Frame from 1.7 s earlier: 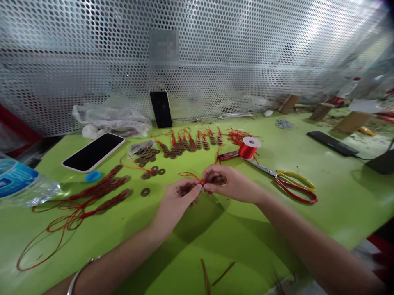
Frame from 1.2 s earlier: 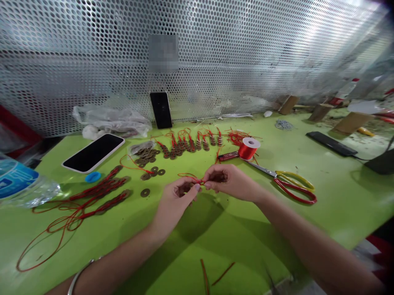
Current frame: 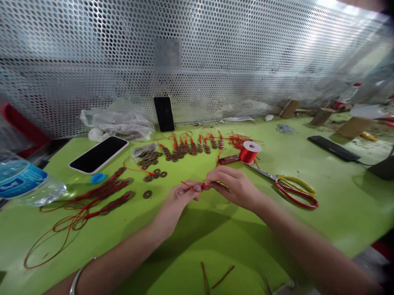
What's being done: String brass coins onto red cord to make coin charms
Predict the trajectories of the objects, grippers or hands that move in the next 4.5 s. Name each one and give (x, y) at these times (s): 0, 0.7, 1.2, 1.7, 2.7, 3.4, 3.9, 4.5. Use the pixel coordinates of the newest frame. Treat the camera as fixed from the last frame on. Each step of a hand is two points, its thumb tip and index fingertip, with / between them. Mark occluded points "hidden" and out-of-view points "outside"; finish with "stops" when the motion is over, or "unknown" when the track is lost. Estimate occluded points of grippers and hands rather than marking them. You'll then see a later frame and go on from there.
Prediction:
brass coin charm on red cord: (201, 187) (200, 188) (200, 189) (191, 187) (186, 173) (146, 167) (166, 172) (186, 177)
left hand: (205, 189)/(203, 190) (207, 189)/(203, 187) (207, 190)/(204, 194) (193, 190)/(193, 191) (192, 175)/(192, 177) (144, 159)/(143, 160) (167, 166)/(165, 167) (187, 173)/(185, 178)
right hand: (211, 184)/(206, 186) (212, 183)/(207, 185) (210, 183)/(205, 186) (203, 180)/(201, 178) (208, 232)/(194, 229) (230, 237)/(218, 256) (308, 188)/(297, 198) (229, 184)/(229, 193)

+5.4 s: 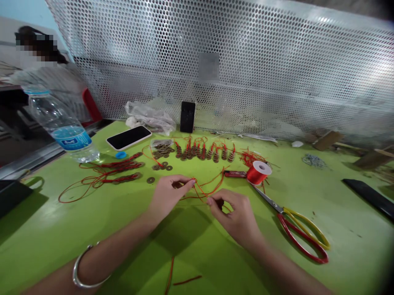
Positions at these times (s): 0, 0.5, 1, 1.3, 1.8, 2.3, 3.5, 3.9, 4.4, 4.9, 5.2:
brass coin charm on red cord: (191, 182) (200, 194) (197, 188) (202, 199) (200, 199) (199, 194) (203, 196) (196, 185) (194, 183) stops
left hand: (196, 182)/(194, 185) (206, 195)/(205, 198) (202, 186)/(200, 192) (207, 199)/(205, 206) (203, 200)/(203, 204) (202, 192)/(199, 196) (209, 197)/(205, 203) (200, 187)/(199, 189) (200, 185)/(198, 185) (199, 183)/(198, 185) (196, 181)/(196, 182)
right hand: (210, 200)/(210, 209) (211, 197)/(208, 201) (259, 150)/(256, 144) (258, 104)/(250, 99) (235, 132)/(229, 125) (202, 192)/(195, 188) (211, 183)/(210, 177) (198, 198)/(198, 198) (205, 198)/(207, 203) (212, 194)/(214, 199) (213, 196)/(217, 201)

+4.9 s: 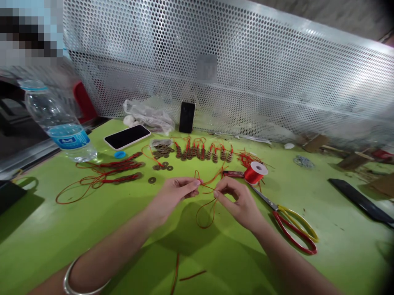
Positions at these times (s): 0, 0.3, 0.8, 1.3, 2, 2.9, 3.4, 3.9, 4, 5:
brass coin charm on red cord: (199, 183) (198, 181) (201, 183) (206, 192) (205, 191) (203, 193) (213, 193) (209, 193) stops
left hand: (203, 183)/(201, 185) (200, 180)/(199, 181) (206, 185)/(204, 185) (208, 197)/(211, 193) (208, 195)/(208, 186) (204, 193)/(204, 196) (202, 197)/(207, 194) (208, 202)/(210, 188) (207, 192)/(208, 185) (211, 196)/(210, 200)
right hand: (215, 193)/(217, 198) (216, 194)/(220, 199) (214, 194)/(212, 194) (208, 194)/(209, 194) (209, 190)/(210, 194) (213, 184)/(209, 199) (209, 191)/(212, 201) (211, 193)/(212, 197) (212, 195)/(213, 198) (211, 190)/(206, 194)

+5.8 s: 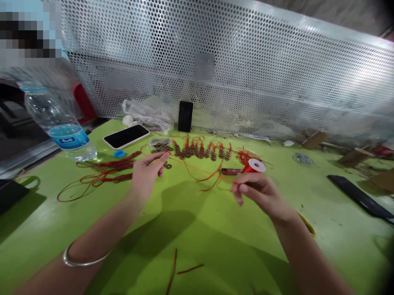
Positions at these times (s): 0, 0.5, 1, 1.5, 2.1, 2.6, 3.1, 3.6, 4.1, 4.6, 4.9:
brass coin charm on red cord: (171, 155) (176, 163) (181, 167) (191, 179) (197, 187) (200, 192) (204, 209) (202, 209) (202, 203) (195, 183) (195, 184)
left hand: (172, 155)/(170, 156) (180, 162)/(176, 163) (185, 166)/(181, 168) (196, 177)/(194, 178) (197, 187)/(201, 188) (204, 194)/(203, 197) (208, 215)/(206, 214) (208, 215)/(207, 217) (207, 206)/(203, 209) (200, 182)/(197, 188) (200, 183)/(197, 189)
right hand: (237, 191)/(231, 193) (218, 190)/(212, 186) (197, 216)/(194, 214) (201, 191)/(202, 186) (201, 191)/(197, 185) (242, 157)/(241, 158) (315, 69)/(316, 70) (315, 79)/(313, 79) (281, 109)/(283, 103) (203, 193)/(205, 201) (212, 190)/(215, 198)

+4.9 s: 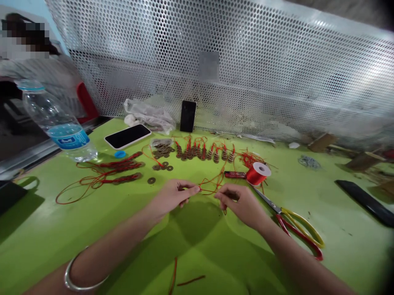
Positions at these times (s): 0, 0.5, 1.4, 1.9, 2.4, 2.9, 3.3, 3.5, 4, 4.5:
brass coin charm on red cord: (198, 188) (197, 187) (196, 183) (199, 188) (212, 201) (213, 199) (217, 208) (216, 213) (214, 204) (199, 184)
left hand: (203, 188)/(200, 194) (201, 185)/(199, 193) (201, 186)/(201, 185) (203, 190)/(205, 190) (215, 203)/(216, 202) (211, 200)/(214, 198) (217, 212)/(216, 210) (216, 216)/(216, 213) (219, 206)/(217, 213) (204, 186)/(200, 191)
right hand: (215, 195)/(219, 204) (220, 196)/(222, 205) (220, 201)/(225, 210) (222, 205)/(226, 210) (215, 202)/(211, 198) (222, 199)/(217, 201) (225, 210)/(223, 209) (227, 215)/(221, 216) (222, 206)/(218, 206) (208, 215)/(201, 209)

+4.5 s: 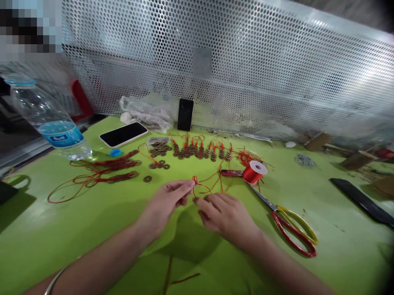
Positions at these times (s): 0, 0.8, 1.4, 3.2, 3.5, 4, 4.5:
brass coin charm on red cord: (195, 182) (170, 158) (179, 165) (162, 151) (187, 176) (197, 192) (198, 193)
left hand: (198, 185)/(195, 189) (173, 158)/(170, 157) (183, 168)/(181, 169) (165, 152)/(163, 152) (190, 176)/(190, 176) (199, 191)/(203, 189) (202, 194)/(205, 194)
right hand: (203, 213)/(196, 208) (217, 227)/(212, 225) (213, 205)/(213, 203) unknown

